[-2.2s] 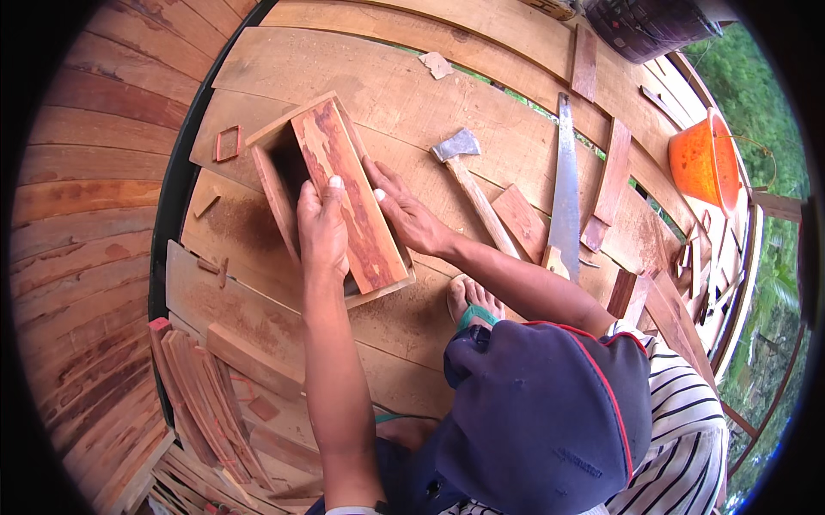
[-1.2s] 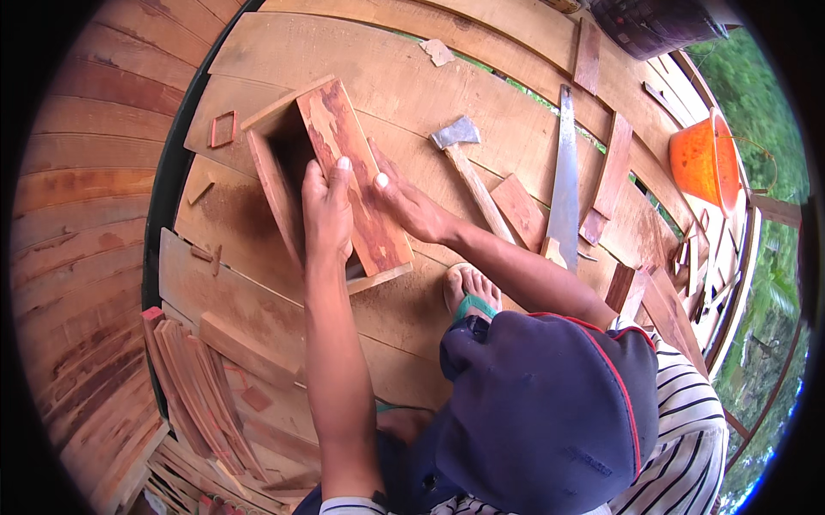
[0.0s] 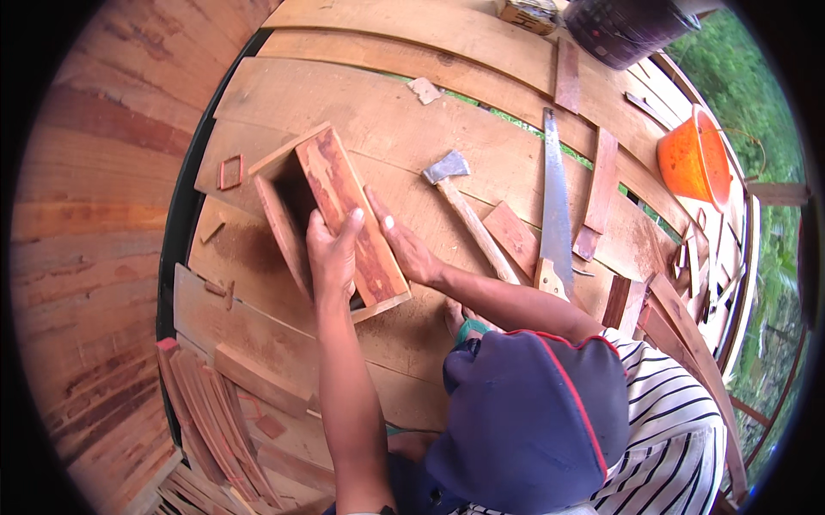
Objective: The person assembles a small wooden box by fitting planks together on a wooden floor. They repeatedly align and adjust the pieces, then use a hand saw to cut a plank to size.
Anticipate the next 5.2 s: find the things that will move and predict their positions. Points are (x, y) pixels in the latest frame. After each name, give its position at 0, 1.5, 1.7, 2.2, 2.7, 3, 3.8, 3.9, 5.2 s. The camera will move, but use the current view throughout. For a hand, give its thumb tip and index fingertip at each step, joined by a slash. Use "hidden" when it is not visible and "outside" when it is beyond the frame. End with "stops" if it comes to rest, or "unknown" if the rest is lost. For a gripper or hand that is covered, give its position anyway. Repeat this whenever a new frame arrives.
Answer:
plain dark brown plank: (379, 214) (365, 198) (364, 198) (365, 198) (364, 197) (364, 195) hidden hidden (391, 209)
left hand: (360, 209)/(346, 199) (354, 214)/(338, 197) (352, 215)/(337, 196) (337, 170)/(328, 165) (334, 166)/(325, 158) (335, 167)/(326, 159) (337, 168)/(328, 161) (337, 169)/(328, 162) (235, 210)/(247, 206)
right hand: (384, 221)/(366, 191) (373, 236)/(367, 193) stops

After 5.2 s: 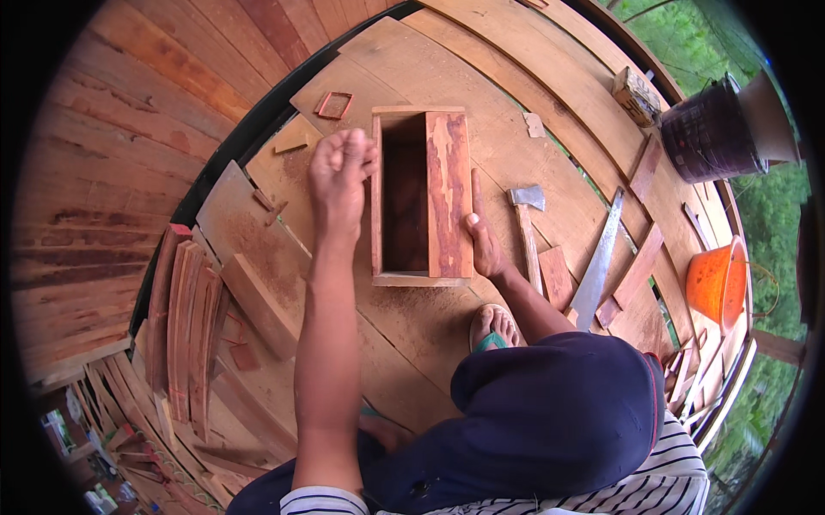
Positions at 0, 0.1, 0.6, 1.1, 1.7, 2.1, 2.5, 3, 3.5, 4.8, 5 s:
reddish plank with blotchy grain: (449, 194) (454, 193) (490, 196) (494, 199) (467, 186) (460, 186) (458, 186) (473, 180) (473, 182) (450, 195) (450, 195)
plain dark brown plank: (476, 206) (482, 202) (520, 209) (507, 202) (492, 194) (486, 193) (484, 194) (499, 187) (498, 187) (476, 206) (477, 205)
left hand: (355, 131)/(358, 136) (280, 165)/(291, 166) (318, 238)/(286, 235) (317, 233)/(284, 232) (316, 257)/(289, 245) (321, 265)/(293, 253) (322, 264)/(293, 252) (324, 260)/(295, 248) (316, 258)/(298, 249) (425, 225)/(441, 198) (418, 233)/(441, 208)
right hand: (470, 215)/(474, 175) (474, 216)/(478, 181) (510, 219)/(488, 222) (510, 225)/(490, 226) (482, 209)/(474, 196) (481, 206)/(477, 186) (477, 207)/(485, 174) (490, 204)/(492, 182) (492, 202)/(479, 189) (469, 217)/(475, 177) unknown

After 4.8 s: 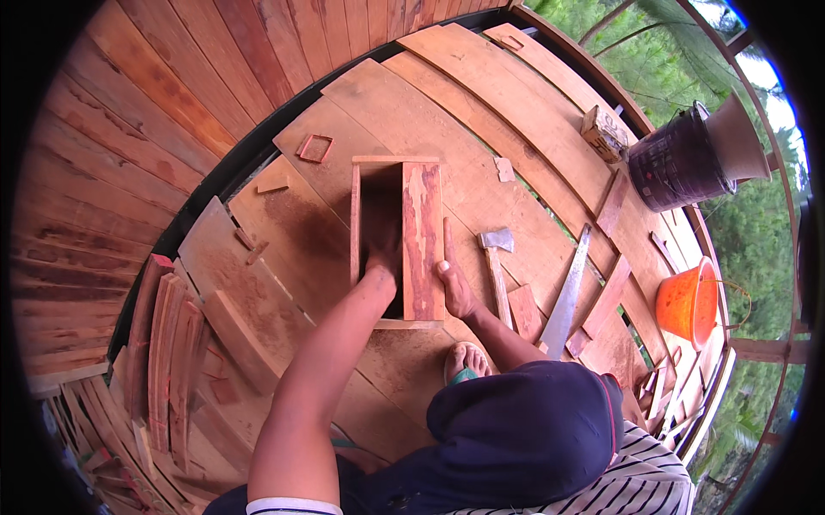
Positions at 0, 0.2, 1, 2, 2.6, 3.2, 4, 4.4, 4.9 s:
reddish plank with blotchy grain: (423, 241) (423, 240) (425, 237) (423, 238) (421, 237) (423, 235) (438, 229) stops
plain dark brown plank: (447, 251) (448, 250) (449, 246) (447, 249) (446, 246) (449, 246) (465, 236) stops
left hand: (399, 266)/(414, 240) (392, 274)/(414, 250) (398, 285)/(404, 274) (395, 273)/(382, 255) (363, 257)/(355, 239) (348, 257)/(353, 248) (356, 259)/(358, 234) stops

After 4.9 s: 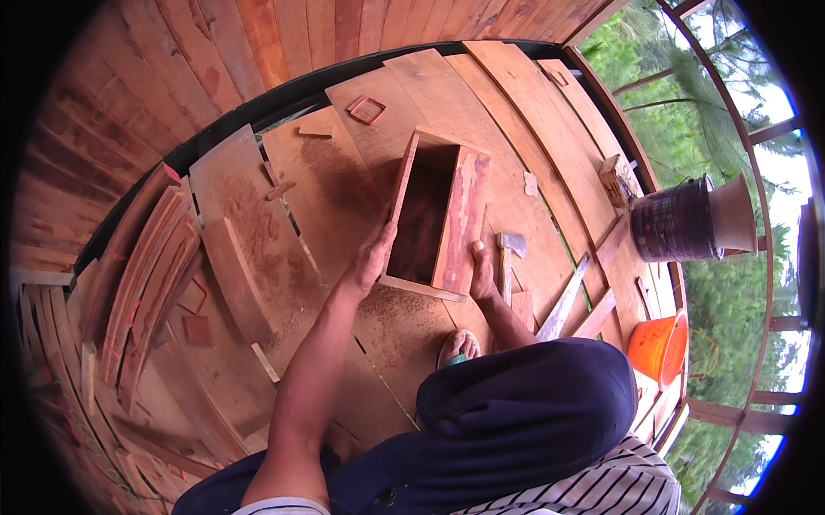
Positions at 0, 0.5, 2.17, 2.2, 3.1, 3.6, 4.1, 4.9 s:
reddish plank with blotchy grain: (462, 220) (456, 222) (493, 230) (493, 230) (448, 220) stops
left hand: (389, 223)/(390, 204) (387, 222)/(389, 206) (402, 232)/(397, 209) (401, 232)/(397, 209) (387, 214)/(380, 208) (380, 210)/(383, 214) (378, 212)/(382, 212) (411, 220)/(409, 194)
right hand: (477, 240)/(456, 233) (467, 245)/(476, 218) (503, 252)/(490, 246) (502, 253)/(491, 245) (463, 240)/(473, 207) stops

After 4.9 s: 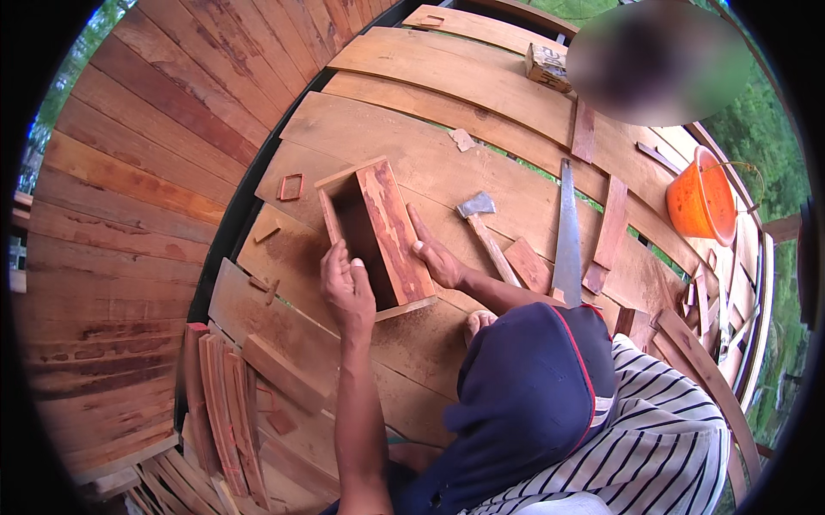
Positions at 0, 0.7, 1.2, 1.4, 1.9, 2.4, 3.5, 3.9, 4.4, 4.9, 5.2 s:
reddish plank with blotchy grain: (394, 232) (388, 236) (391, 234) (392, 234) (392, 232) (394, 233) (418, 212) (422, 211) (414, 218) (413, 211) (414, 211)
plain dark brown plank: (421, 236) (419, 234) (417, 233) (417, 233) (418, 232) (420, 234) (444, 210) hidden hidden hidden hidden
left hand: (355, 261)/(342, 241) (396, 256)/(395, 250) (399, 255)/(399, 249) (401, 256)/(401, 250) (403, 254)/(402, 247) (403, 255)/(403, 248) (304, 328)/(285, 332) (314, 329)/(288, 333) (306, 332)/(290, 335) (409, 231)/(395, 235) (417, 229)/(415, 235)

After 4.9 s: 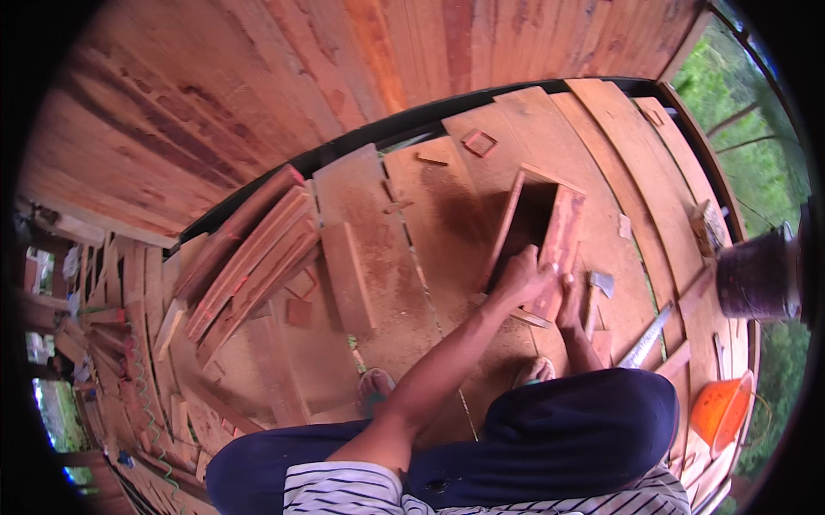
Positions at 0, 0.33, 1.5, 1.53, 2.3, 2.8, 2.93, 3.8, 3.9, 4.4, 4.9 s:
reddish plank with blotchy grain: (557, 252) (558, 253) (542, 243) (542, 237) (516, 249) (534, 256) (540, 258) stops
plain dark brown plank: hidden hidden (567, 272) (567, 271) (557, 264) (551, 254) hidden hidden hidden hidden hidden
left hand: (555, 266)/(536, 259) (553, 268)/(544, 271) (529, 249)/(533, 243) (527, 243)/(531, 235) (513, 262)/(514, 252) (532, 267)/(533, 258) (538, 268)/(537, 262) (545, 270)/(548, 267) (547, 270)/(549, 267) (541, 267)/(544, 264) (542, 264)/(544, 261)
right hand: (572, 274)/(559, 263) (574, 277)/(556, 265) (558, 293)/(585, 265) (558, 293)/(586, 264) (544, 288)/(575, 249) (535, 280)/(564, 244) (541, 268)/(560, 246) unknown

